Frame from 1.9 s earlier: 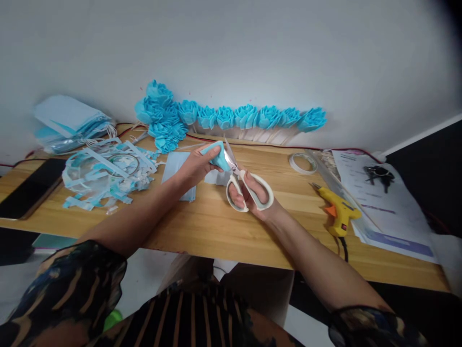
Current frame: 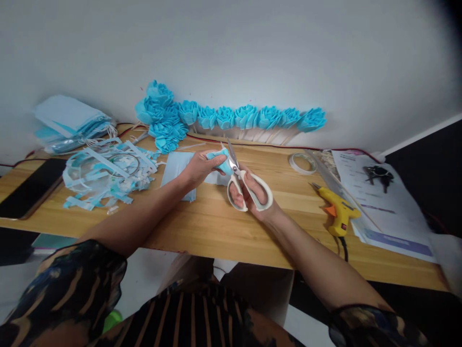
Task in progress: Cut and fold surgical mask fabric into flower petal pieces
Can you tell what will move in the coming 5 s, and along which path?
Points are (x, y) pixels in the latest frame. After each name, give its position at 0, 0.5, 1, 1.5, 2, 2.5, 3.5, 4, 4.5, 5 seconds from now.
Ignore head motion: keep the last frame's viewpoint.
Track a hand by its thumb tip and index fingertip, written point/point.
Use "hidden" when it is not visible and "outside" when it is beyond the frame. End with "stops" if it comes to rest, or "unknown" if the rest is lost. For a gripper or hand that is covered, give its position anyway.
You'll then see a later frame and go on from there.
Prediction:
white-handled scissors: (240, 178) (241, 178) (239, 178) (242, 177) (274, 156) (274, 173) (282, 173) stops
folded blue mask fabric piece: (221, 160) (220, 160) (219, 159) (218, 158) (216, 156) (227, 163) (236, 175) (236, 178) (239, 180) (260, 161)
left hand: (230, 157)/(226, 162) (227, 155)/(222, 161) (227, 155)/(223, 161) (226, 153)/(222, 162) (223, 150)/(218, 156) (232, 156)/(229, 161) (242, 173)/(233, 177) (242, 174)/(234, 177) (244, 176)/(235, 178) (252, 161)/(236, 169)
right hand: (245, 171)/(227, 164) (246, 172)/(226, 163) (244, 173)/(226, 163) (250, 169)/(229, 162) (263, 162)/(263, 144) (264, 162)/(264, 153) (241, 169)/(243, 167) (244, 166)/(244, 172) (245, 171)/(243, 168) (270, 154)/(265, 165)

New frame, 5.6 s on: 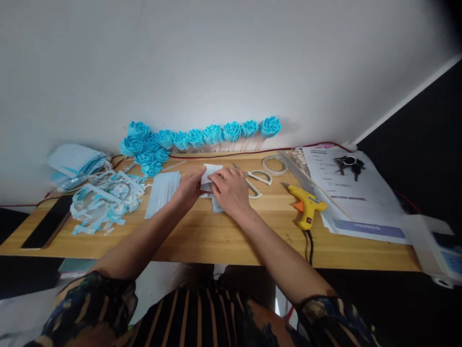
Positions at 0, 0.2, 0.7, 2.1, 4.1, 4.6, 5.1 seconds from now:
folded blue mask fabric piece: (211, 176) (209, 184) (204, 191) (180, 219) (224, 203) (226, 202) hidden
left hand: (210, 167)/(211, 175) (213, 178)/(210, 179) (205, 190)/(202, 180) (175, 218)/(176, 225) unknown
right hand: (211, 181)/(208, 180) (216, 173)/(214, 167) (207, 180)/(204, 167) (179, 209)/(181, 208) (221, 198)/(223, 201) (223, 197)/(223, 196) (215, 195)/(216, 198)

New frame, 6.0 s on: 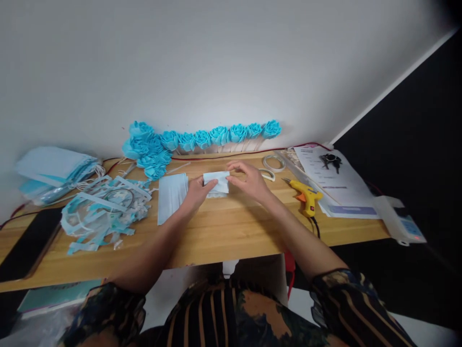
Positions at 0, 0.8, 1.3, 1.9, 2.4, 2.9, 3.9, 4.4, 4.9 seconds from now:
small stack of pale blue fabric squares: (217, 183) (221, 183) (222, 184) (223, 186) (223, 189) (225, 184) (227, 182) (228, 189) (229, 191)
left hand: (222, 180)/(219, 179) (224, 183)/(222, 180) (222, 180)/(220, 186) (222, 181)/(223, 184) (225, 186)/(222, 188) (226, 190)/(224, 189) (223, 183)/(222, 183) (223, 194)/(223, 192) (223, 194)/(222, 194)
right hand: (227, 177)/(228, 172) (229, 177)/(229, 178) (228, 179)/(228, 180) (229, 177)/(229, 179) (226, 180)/(224, 181) (234, 175)/(232, 179) (232, 179)/(232, 178) (227, 193)/(224, 190) (226, 192)/(224, 192)

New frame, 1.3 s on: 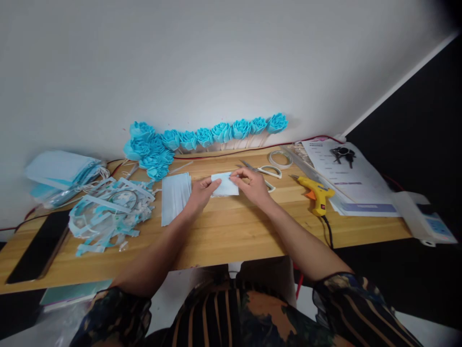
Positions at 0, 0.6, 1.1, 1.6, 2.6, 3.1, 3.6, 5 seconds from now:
small stack of pale blue fabric squares: (224, 184) (226, 186) (226, 189) (228, 184) (230, 182) (231, 189) (232, 190) (228, 181)
left hand: (225, 180)/(223, 186) (225, 181)/(226, 183) (228, 186)/(225, 188) (229, 190)/(227, 189) (226, 183)/(225, 183) (227, 194)/(226, 192) (226, 193)/(225, 194) (230, 187)/(222, 195)
right hand: (231, 178)/(231, 179) (232, 177)/(232, 178) (229, 180)/(227, 180) (237, 174)/(235, 178) (234, 178)/(235, 178) (230, 192)/(228, 190) (229, 192)/(228, 192) (237, 173)/(235, 173)

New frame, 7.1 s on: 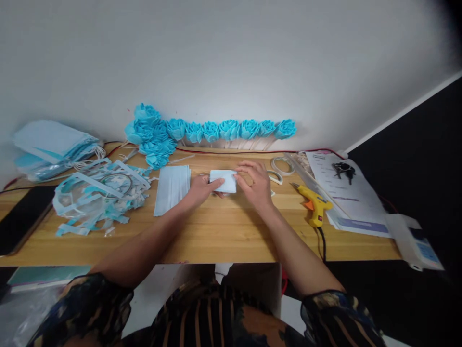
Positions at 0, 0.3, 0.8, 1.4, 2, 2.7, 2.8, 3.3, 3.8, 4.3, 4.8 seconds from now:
right hand: (236, 174)/(234, 171) (236, 174)/(233, 176) (228, 182)/(226, 184) (231, 177)/(229, 175) (232, 176)/(230, 175) (232, 176)/(230, 175) (233, 176)/(230, 174) (233, 176)/(230, 179) (230, 179)/(228, 181) (229, 179)/(226, 177) (230, 178)/(228, 176)

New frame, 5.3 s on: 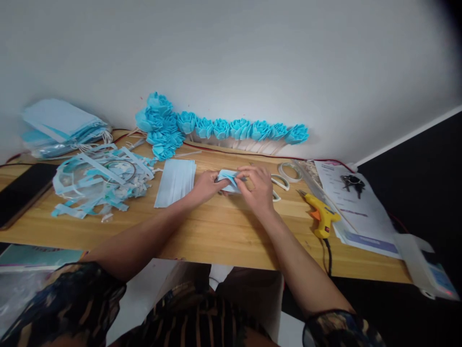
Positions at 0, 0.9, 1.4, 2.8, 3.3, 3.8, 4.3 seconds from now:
small stack of pale blue fabric squares: (228, 180) (234, 185) (239, 184) (230, 179) (232, 182) (233, 180) (228, 175)
left hand: (230, 183)/(228, 189) (235, 187)/(227, 195) (238, 189)/(231, 193) (230, 172)/(222, 172) (234, 175)/(225, 176) (233, 174)/(223, 176) (227, 168)/(218, 172)
right hand: (237, 178)/(236, 179) (241, 175)/(240, 179) (244, 175)/(241, 178) (233, 181)/(244, 185) (237, 175)/(238, 179) (235, 179)/(236, 178) (234, 181)/(232, 175)

